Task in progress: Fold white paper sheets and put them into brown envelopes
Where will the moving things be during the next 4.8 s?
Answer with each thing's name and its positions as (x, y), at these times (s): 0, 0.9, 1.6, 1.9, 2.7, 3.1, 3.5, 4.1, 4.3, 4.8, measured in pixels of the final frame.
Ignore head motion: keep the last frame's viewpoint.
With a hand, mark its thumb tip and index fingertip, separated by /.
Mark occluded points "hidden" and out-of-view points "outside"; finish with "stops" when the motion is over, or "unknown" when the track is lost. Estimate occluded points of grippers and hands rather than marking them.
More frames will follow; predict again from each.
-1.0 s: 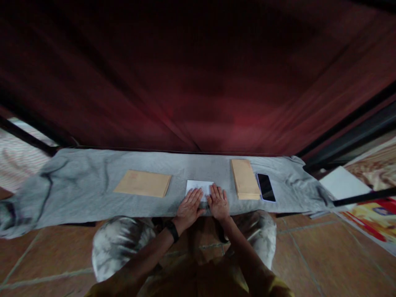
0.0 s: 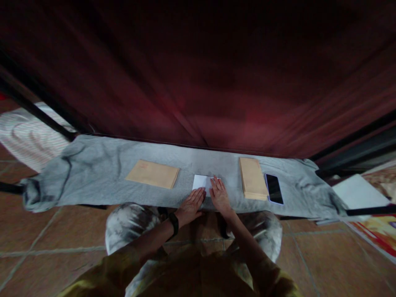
folded white paper sheet: (206, 186) (207, 186) (208, 181) (208, 191) (211, 188) (214, 183) stops
brown envelope: (153, 174) (153, 174) (153, 174) (153, 174) (154, 173) (154, 173) (156, 174) (174, 183) stops
left hand: (203, 212)/(207, 194) (195, 209)/(196, 194) (202, 190)/(200, 189) (199, 192)/(196, 191) (162, 190)/(172, 167) (167, 189)/(175, 167) (167, 189)/(176, 166) (188, 194)/(191, 172) (201, 199)/(205, 184) (208, 210)/(211, 194)
right hand: (212, 190)/(211, 180) (211, 182)/(209, 178) (213, 187)/(213, 188) (221, 188)/(221, 187) (220, 191)/(220, 191) (223, 189)/(222, 189) (227, 191)/(227, 186) (209, 188)/(210, 180) (209, 189)/(210, 180) (218, 190)/(221, 181)

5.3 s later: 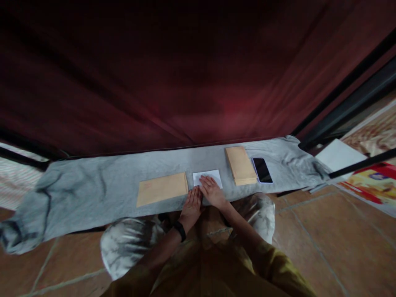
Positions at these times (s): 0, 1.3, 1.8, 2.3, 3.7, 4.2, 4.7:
brown envelope: (162, 189) (161, 189) (160, 189) (162, 191) (182, 204) (192, 210) (183, 206)
left hand: (201, 208)/(203, 192) (179, 200)/(175, 176) (176, 201)/(175, 175) (178, 198)/(176, 176) (189, 212)/(198, 193) (195, 225)/(209, 206) (186, 212)/(195, 194)
right hand: (202, 188)/(199, 181) (190, 189)/(185, 186) (183, 186)/(180, 183) (183, 182)/(186, 180) unknown

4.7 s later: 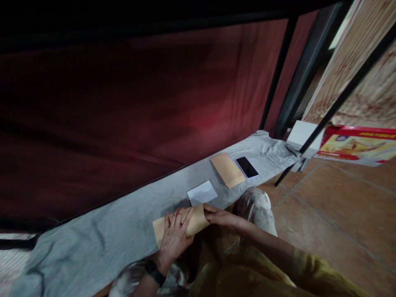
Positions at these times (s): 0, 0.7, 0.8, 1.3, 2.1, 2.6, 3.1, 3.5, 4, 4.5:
folded white paper sheet: (202, 194) (200, 195) (200, 195) (203, 189) (201, 202) hidden hidden hidden hidden hidden
brown envelope: (181, 225) (167, 224) (167, 224) (167, 223) (172, 218) (183, 214) (187, 202) stops
left hand: (188, 231)/(191, 210) (176, 227)/(170, 206) (176, 227)/(170, 205) (177, 227)/(170, 205) (180, 223)/(177, 202) (189, 222)/(189, 199) (180, 220)/(177, 218) (198, 214)/(197, 213) stops

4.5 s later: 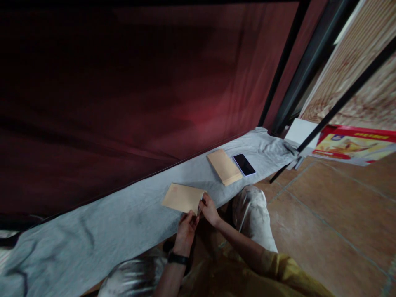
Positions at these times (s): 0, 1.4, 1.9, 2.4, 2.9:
brown envelope: (184, 199) (178, 191) stops
left hand: (194, 213)/(191, 211) (189, 216)/(190, 208) (190, 221)/(191, 208) (188, 223)/(186, 212) (186, 224)/(184, 213)
right hand: (200, 202)/(196, 197) (195, 199)/(194, 200) (186, 219)/(182, 207) (196, 211)/(192, 200) (190, 215)/(187, 202)

